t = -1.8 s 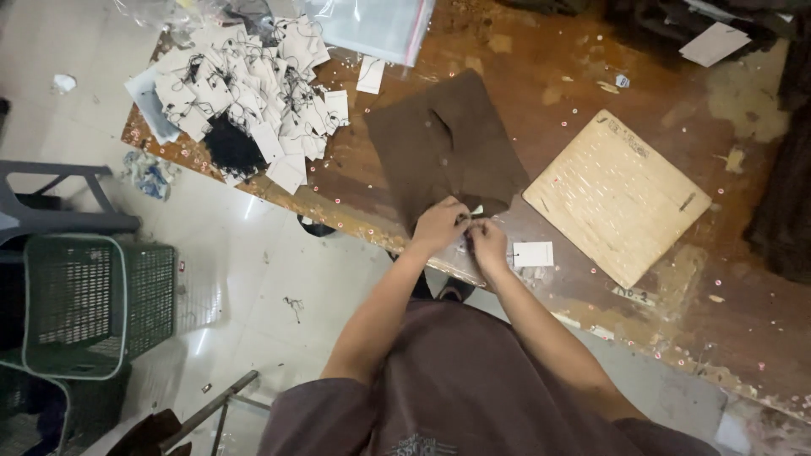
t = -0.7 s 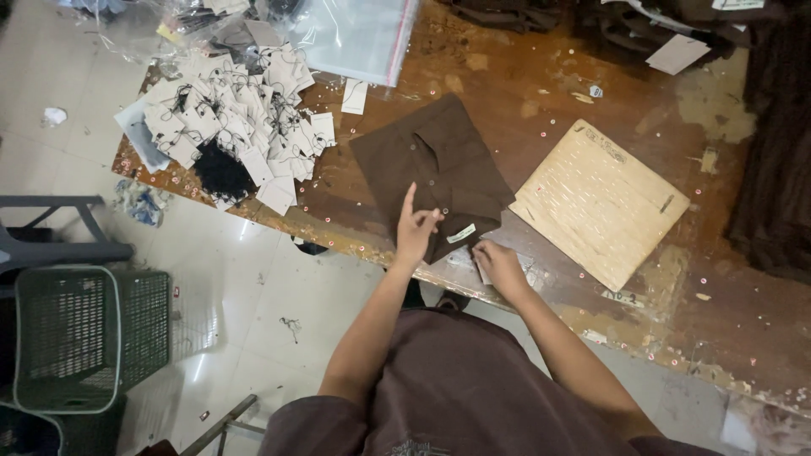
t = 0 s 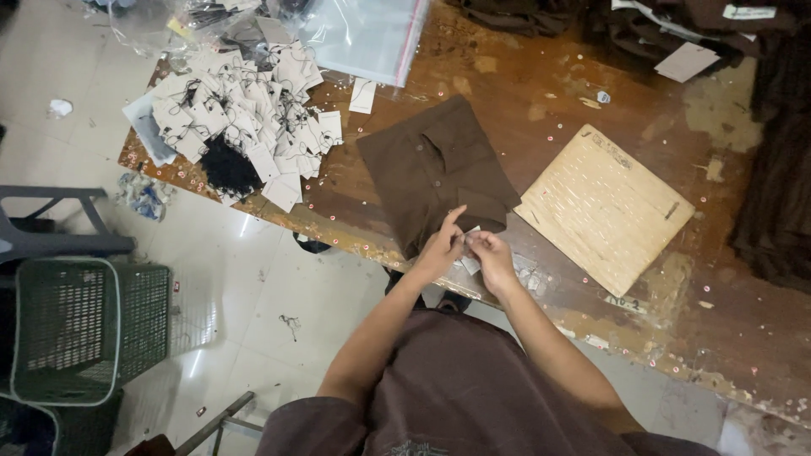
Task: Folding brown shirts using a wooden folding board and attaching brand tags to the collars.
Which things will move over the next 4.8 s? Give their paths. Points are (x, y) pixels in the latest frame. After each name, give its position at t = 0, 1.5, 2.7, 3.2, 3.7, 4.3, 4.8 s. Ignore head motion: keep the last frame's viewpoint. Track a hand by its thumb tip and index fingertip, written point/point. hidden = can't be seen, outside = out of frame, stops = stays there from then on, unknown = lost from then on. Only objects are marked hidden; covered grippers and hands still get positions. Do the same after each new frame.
folded brown shirt: (437, 171) (441, 168) outside outside outside outside outside
white paper hang tag: (470, 262) (423, 171) outside outside outside outside outside
left hand: (461, 240)/(463, 206) (421, 180)/(390, 184) outside outside outside unknown
right hand: (467, 238)/(468, 233) (477, 146)/(498, 143) outside unknown

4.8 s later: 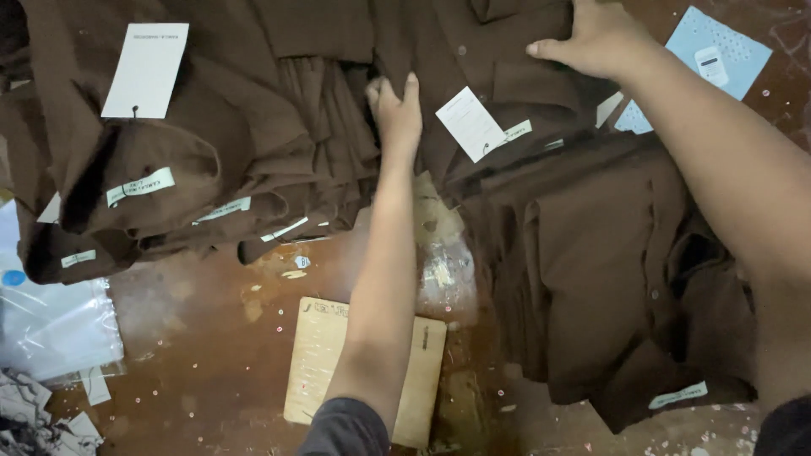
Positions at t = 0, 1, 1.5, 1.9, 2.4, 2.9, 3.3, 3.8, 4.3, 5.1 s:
folded brown shirt: (494, 70) (512, 58) (539, 48) (634, 80) (633, 245) (604, 239) stops
white paper hang tag: (470, 123) (519, 60) (544, 47) (667, 128) (654, 398) (636, 378) stops
folded brown shirt: hidden hidden hidden hidden (481, 45) (481, 45) (468, 61) (491, 34) (496, 32) (495, 39)
left hand: (411, 80)/(402, 75) (418, 4)/outside outside (490, 63)/(486, 15) (551, 322)/(535, 271) (444, 132)/(416, 126) (440, 124)/(432, 123) (452, 61)/(454, 33) (421, 75)/(398, 56) outside
right hand: (530, 49)/(565, 8) (532, 25)/(541, 32) unknown

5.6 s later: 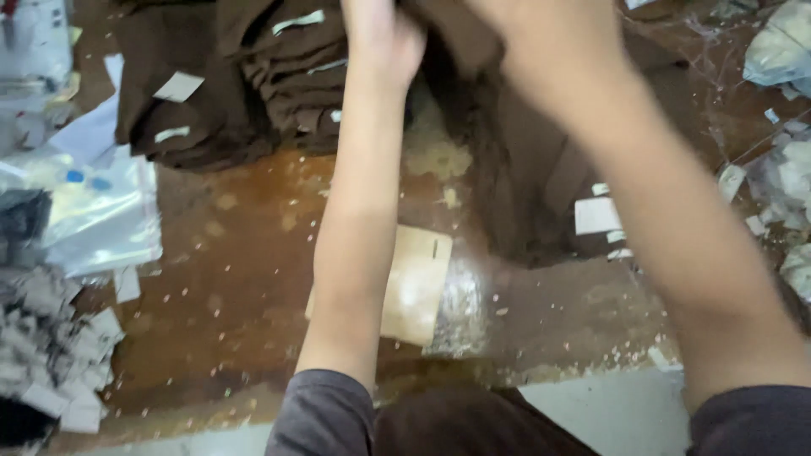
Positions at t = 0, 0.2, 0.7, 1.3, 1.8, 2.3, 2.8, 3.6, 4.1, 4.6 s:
folded brown shirt: (570, 165) (570, 165) (570, 165) (570, 165) (570, 165) (570, 165) (570, 165) (570, 165) (584, 125) (595, 110)
folded brown shirt: (426, 94) (378, 145) (299, 293) (342, 295) (341, 293) (296, 95) (307, 3) outside stops

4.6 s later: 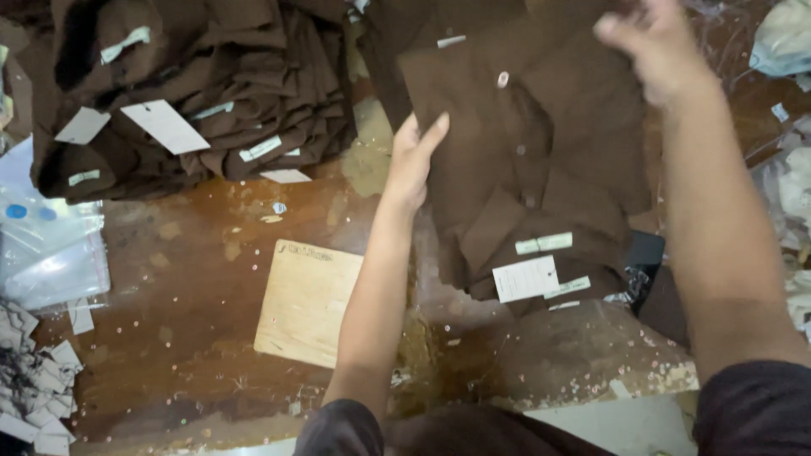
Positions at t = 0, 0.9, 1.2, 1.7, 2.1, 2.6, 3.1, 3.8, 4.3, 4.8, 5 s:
folded brown shirt: (532, 139) (468, 12) (457, 24) (389, 84) hidden hidden hidden hidden hidden hidden hidden
white paper hang tag: (525, 279) (515, 102) (466, 24) (408, 86) hidden hidden hidden hidden hidden hidden hidden
brown long-sleeved shirt: hidden hidden hidden hidden outside outside outside outside outside (256, 377) (219, 334)
left hand: (444, 120)/(445, 103) (405, 0)/outside (408, 60)/(390, 41) (374, 247)/(360, 224) (318, 449)/(299, 432) outside outside outside outside outside outside
right hand: (608, 24)/(613, 5) outside (507, 23)/(502, 2) (362, 244)/(350, 231) (324, 411)/(308, 382) outside outside outside outside unknown

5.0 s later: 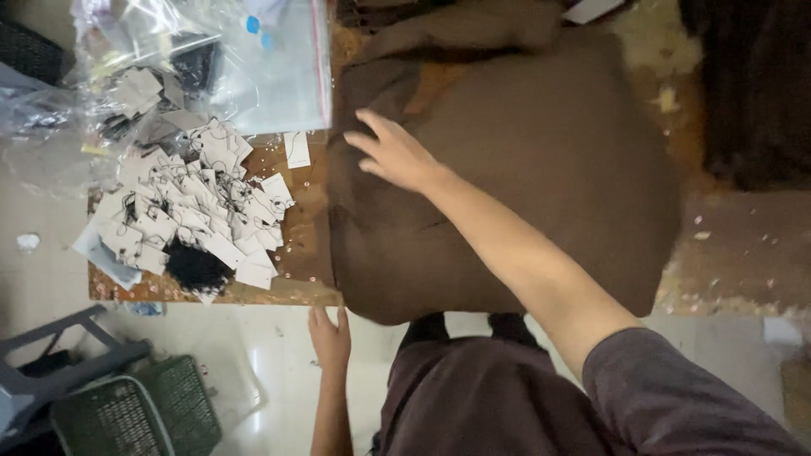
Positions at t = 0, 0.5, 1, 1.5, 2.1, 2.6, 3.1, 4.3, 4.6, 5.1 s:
brown long-sleeved shirt: (501, 177) (494, 188) (498, 185) (480, 200) (480, 200) (480, 200) (480, 200) (496, 184) (478, 182) (491, 172)
wooden folding board: hidden hidden hidden (686, 160) (574, 164) (361, 212) (330, 200) stops
left hand: (342, 306)/(334, 303) (408, 177)/(402, 152) (481, 192)/(475, 170) (492, 200)/(488, 179) (368, 236)/(361, 215) (294, 260)/(277, 243) (369, 321)/(355, 298) (300, 296)/(302, 273) (315, 265)/(320, 237) (355, 249)/(351, 237)
right hand: (359, 149)/(356, 124) (568, 197)/(596, 183) (654, 198)/(664, 202) (669, 196)/(693, 196) (589, 244)/(587, 241) (406, 244)/(419, 223) (563, 324)/(549, 317) (464, 290)/(479, 267) (386, 195)/(388, 171) (595, 201)/(626, 187)

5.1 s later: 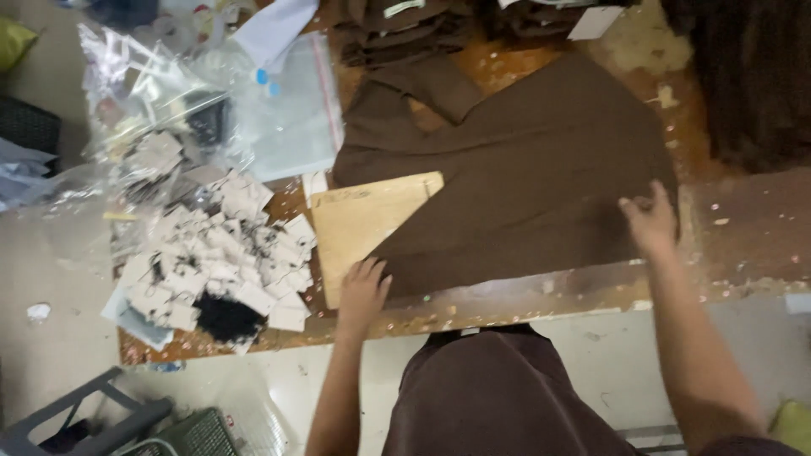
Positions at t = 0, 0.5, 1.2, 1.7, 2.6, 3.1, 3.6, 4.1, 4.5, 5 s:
brown long-sleeved shirt: (507, 184) (508, 176) (503, 217) (507, 215) (517, 221) (573, 218) (506, 208) (509, 206) (523, 203) (523, 203)
left hand: (389, 276)/(383, 264) (377, 124)/(351, 125) (378, 243)/(366, 245) (401, 233)/(399, 220) (374, 252)/(339, 248) (426, 249)/(390, 236) (370, 255)/(358, 240) (457, 236)/(462, 230) (582, 247)/(583, 236) outside
right hand: (618, 200)/(645, 182) (562, 71)/(548, 56) (600, 212)/(606, 197) (453, 220)/(450, 214) (475, 232)/(475, 228) (532, 231)/(533, 229) (458, 236)/(458, 234) (469, 234)/(468, 233) (634, 227)/(633, 225) outside

